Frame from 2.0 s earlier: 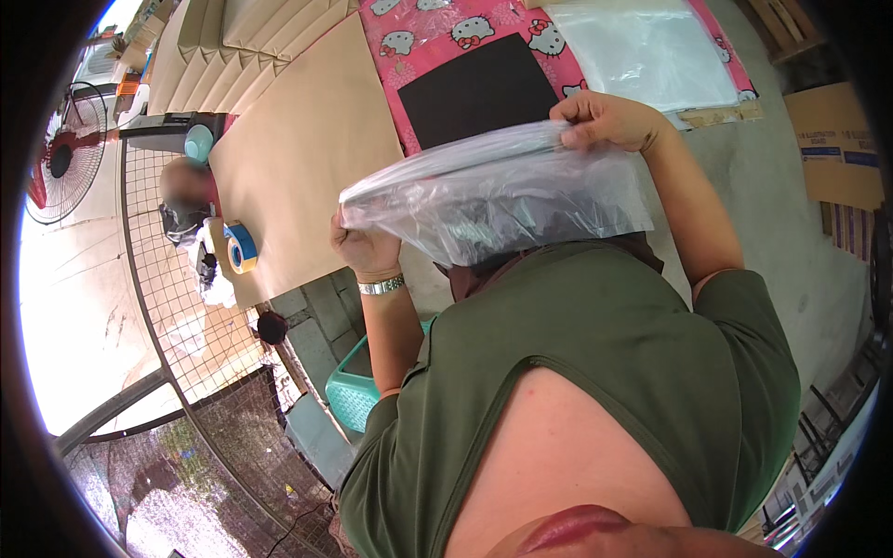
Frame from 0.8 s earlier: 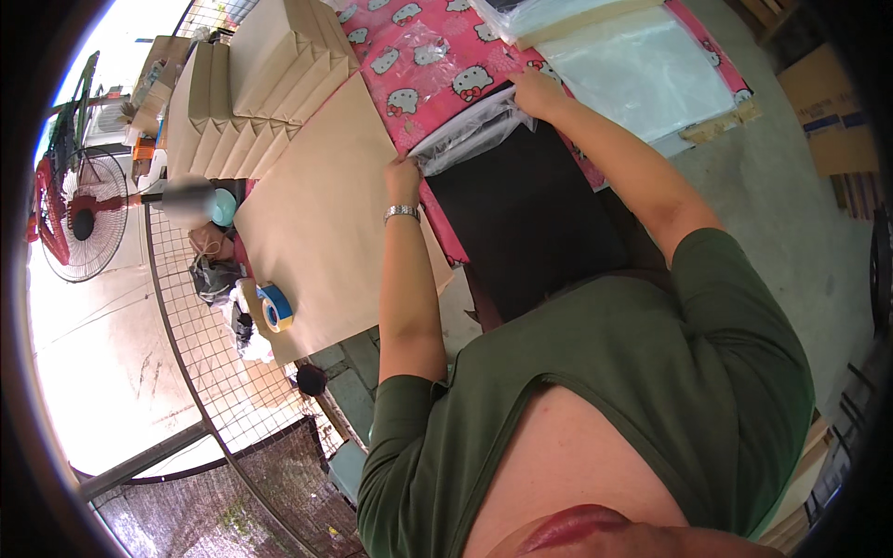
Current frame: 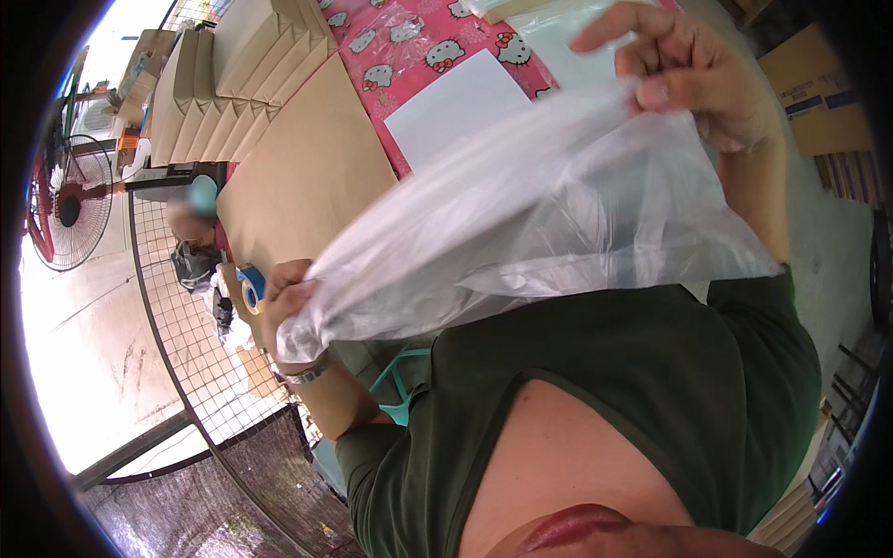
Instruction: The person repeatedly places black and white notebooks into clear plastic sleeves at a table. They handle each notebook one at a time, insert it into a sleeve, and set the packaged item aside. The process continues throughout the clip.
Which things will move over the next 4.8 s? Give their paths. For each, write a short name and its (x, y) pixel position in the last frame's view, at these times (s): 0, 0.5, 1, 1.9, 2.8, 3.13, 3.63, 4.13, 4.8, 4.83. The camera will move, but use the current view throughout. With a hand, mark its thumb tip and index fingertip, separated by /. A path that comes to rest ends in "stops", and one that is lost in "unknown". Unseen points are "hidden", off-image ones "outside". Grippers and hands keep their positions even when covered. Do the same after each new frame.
black board with white back: (509, 230) (532, 252) (423, 159) (466, 152) (485, 151) (484, 168) (471, 181) (485, 170) (401, 188) (391, 196)
clear plastic sleeve: (530, 223) (545, 277) (403, 129) (463, 148) (490, 144) (489, 171) (477, 184) (491, 169) (405, 188) (396, 196)
left hand: (285, 295)/(303, 274) (364, 291)/(378, 287) (285, 213)/(304, 178) (448, 280)/(452, 271) (428, 209)/(432, 211) (454, 260)/(458, 268) (458, 301)/(466, 308) (439, 249)/(446, 247) (381, 301)/(384, 301) (375, 305)/(378, 304)
right hand: (654, 90)/(595, 67) (602, 149)/(573, 125) (526, 48)/(502, 41) (595, 184)/(583, 179) (578, 196)/(579, 202) (593, 218)/(597, 231) (597, 223)/(606, 240) (573, 198)/(573, 203) (500, 217)/(504, 209) (503, 196)/(507, 190)

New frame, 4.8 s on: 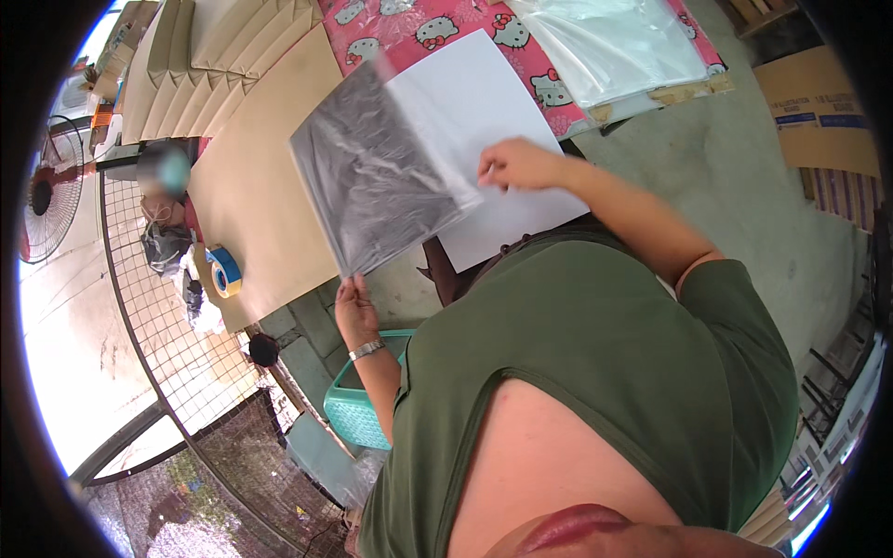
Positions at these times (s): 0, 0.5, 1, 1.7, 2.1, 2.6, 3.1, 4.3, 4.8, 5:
black board with white back: (374, 167) (327, 173) (318, 187) stops
clear plastic sleeve: (380, 167) (330, 173) (323, 190) stops
clear plastic sleeve: hidden (612, 35) (601, 39) (609, 40) (612, 39) (596, 122) (568, 181) (437, 190) (464, 145) (460, 127)
left hand: (346, 280)/(349, 279) (318, 285)/(318, 281) (327, 283)/(320, 275) (339, 256)/(337, 246) (403, 219)/(406, 208) (492, 175)/(493, 169) (467, 175)/(470, 168) (334, 216)/(347, 191) (364, 213)/(384, 205) (355, 169)/(374, 154)
right hand: (492, 176)/(496, 170) (597, 85)/(590, 67) (593, 40)/(595, 17) (554, 82)/(553, 69) (569, 61)/(568, 57) (495, 161)/(497, 155) (481, 134)/(482, 138) (527, 150)/(526, 156) (529, 68)/(510, 67) (522, 60)/(501, 53)

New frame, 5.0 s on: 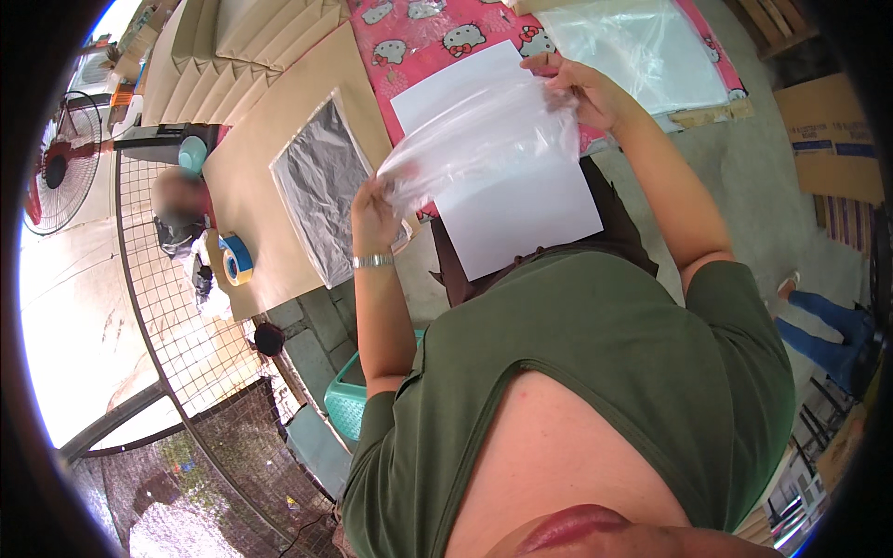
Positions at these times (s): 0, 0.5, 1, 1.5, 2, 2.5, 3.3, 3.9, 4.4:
black board with white back: (324, 188) (324, 188) (324, 188) (324, 188) (324, 188) (324, 188) (324, 188) (334, 196) (349, 199)
clear plastic sleeve: (325, 188) (325, 188) (325, 188) (325, 188) (325, 188) (325, 188) (325, 188) (335, 188) (350, 196)
white board with black back: (498, 160) (497, 163) (478, 138) (515, 264) (548, 326) (548, 326) (475, 145) (492, 157) (491, 156)
clear plastic sleeve: (481, 142) (454, 86) (421, 60) (515, 266) (548, 328) (551, 329) (473, 139) (492, 158) (491, 156)
left hand: (374, 176)/(394, 163) (384, 112)/(392, 112) (288, 107)/(298, 101) (354, 279)/(354, 288) (431, 245)/(432, 251) (434, 246)/(435, 242) (463, 239)/(462, 230) (333, 267)/(329, 265) (357, 279)/(355, 275)
right hand: (546, 81)/(526, 71) (505, 45)/(502, 36) outside (648, 186)/(611, 146) (595, 178)/(584, 168) (599, 180)/(592, 159) (557, 175)/(556, 173) (584, 220)/(584, 214) (584, 215)/(582, 210)

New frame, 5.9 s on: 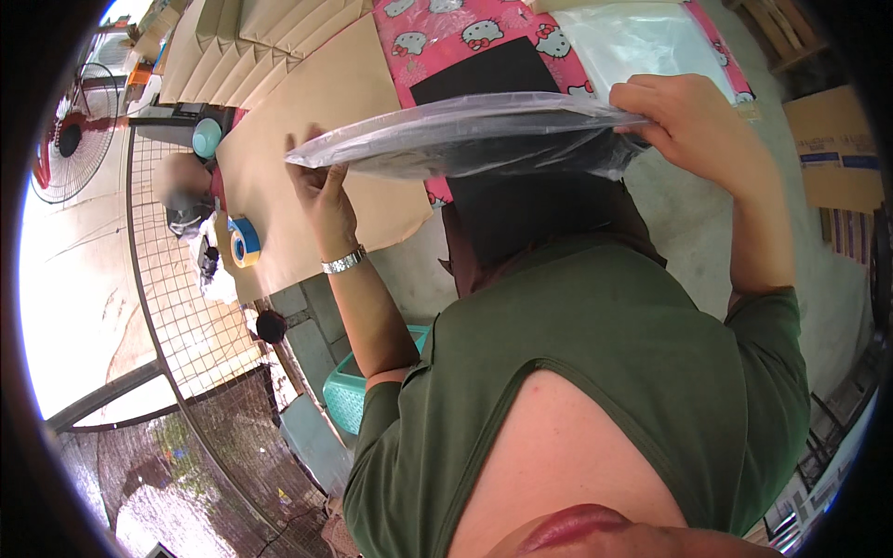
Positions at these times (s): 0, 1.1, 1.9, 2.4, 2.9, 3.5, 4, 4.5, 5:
black board with white back: (474, 144) (457, 103) outside outside outside outside outside outside hidden
clear plastic sleeve: (474, 151) (458, 100) outside outside outside outside outside outside hidden
clear plastic sleeve: hidden hidden hidden hidden hidden (647, 55) (648, 58) (652, 56) (606, 188)
left hand: (341, 160)/(293, 142) (348, 147)/(333, 137) (388, 165)/(369, 168) (408, 160)/(381, 159) unknown
right hand: (635, 127)/(628, 103) (635, 141)/(622, 157) outside outside outside (613, 77)/(622, 61) (619, 85)/(623, 79) (602, 65)/(600, 63) (531, 164)/(533, 146)

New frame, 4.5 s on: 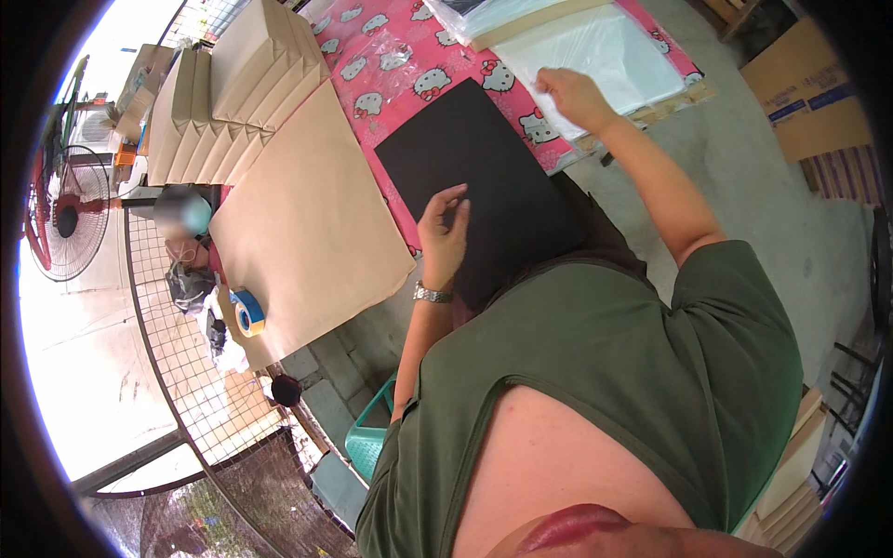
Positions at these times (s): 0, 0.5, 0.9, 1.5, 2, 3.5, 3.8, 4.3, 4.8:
black board with white back: (481, 188) (481, 188) (481, 188) (481, 188) (481, 188) (473, 193) (420, 170) (498, 289) (546, 356)
clear plastic sleeve: (589, 67) (559, 210) (527, 232) (503, 210) (507, 176) (413, 110) (370, 110) (507, 298) (550, 361)
left hand: (465, 205)/(459, 188) (466, 207)/(468, 209) (457, 214)/(453, 217) (407, 263)/(424, 244) (444, 240)/(452, 228) (353, 151)/(359, 153) (263, 178)/(266, 202) (365, 342)/(363, 350) (446, 291)/(444, 298)
right hand: (544, 89)/(542, 87) (486, 203)/(485, 186) (462, 177)/(463, 178) (498, 123)/(498, 148) (512, 99)/(500, 103) (455, 61)/(454, 56) (455, 14)/(431, 11) (623, 198)/(575, 154) (585, 212)/(568, 202)

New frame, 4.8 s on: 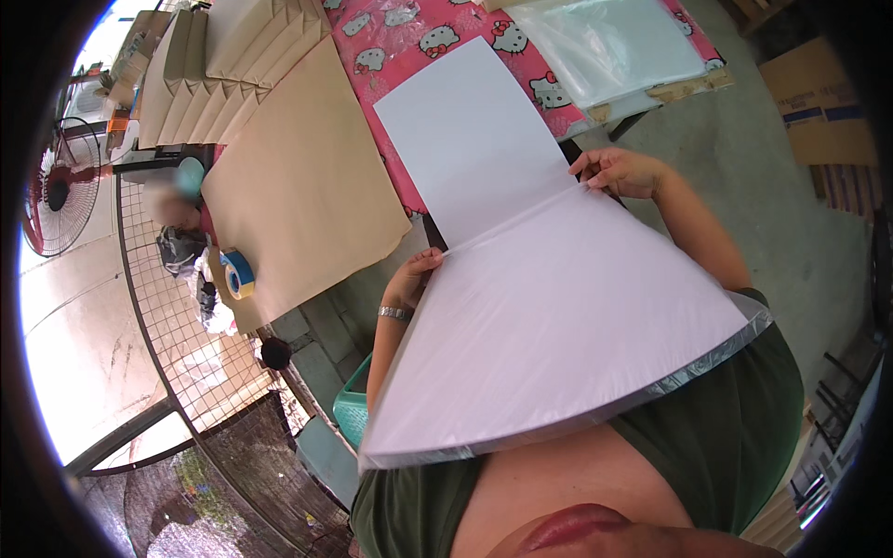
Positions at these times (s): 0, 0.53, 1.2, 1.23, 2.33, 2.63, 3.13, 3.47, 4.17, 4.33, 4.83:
black board with white back: (544, 332) (540, 333) (459, 153) (460, 157) (335, 191) stops
clear plastic sleeve: (547, 338) (546, 340) (452, 131) (455, 136) (339, 191) stops
clear plastic sleeve: hidden hidden (599, 48) (599, 48) (588, 50) (586, 46) (591, 50) (590, 48) (569, 167) (567, 181) (532, 212)
left hand: (442, 256)/(439, 263) (433, 271)/(433, 255) (443, 231)/(451, 227) (448, 240)/(454, 238) (326, 283)/(325, 285) (331, 290)/(330, 289) (366, 258)/(361, 251) (405, 223)/(406, 213) (496, 189)/(493, 185) (477, 185)/(472, 190) (427, 192)/(443, 188)
right hand: (594, 184)/(576, 172) (612, 196)/(591, 163) (545, 171)/(542, 170) (549, 181)/(545, 177) (625, 32)/(625, 30) (570, 114)/(566, 110) (578, 66)/(580, 64) (593, 66)/(590, 64) (500, 170)/(502, 167) (498, 172)/(505, 171) (492, 181)/(492, 188)

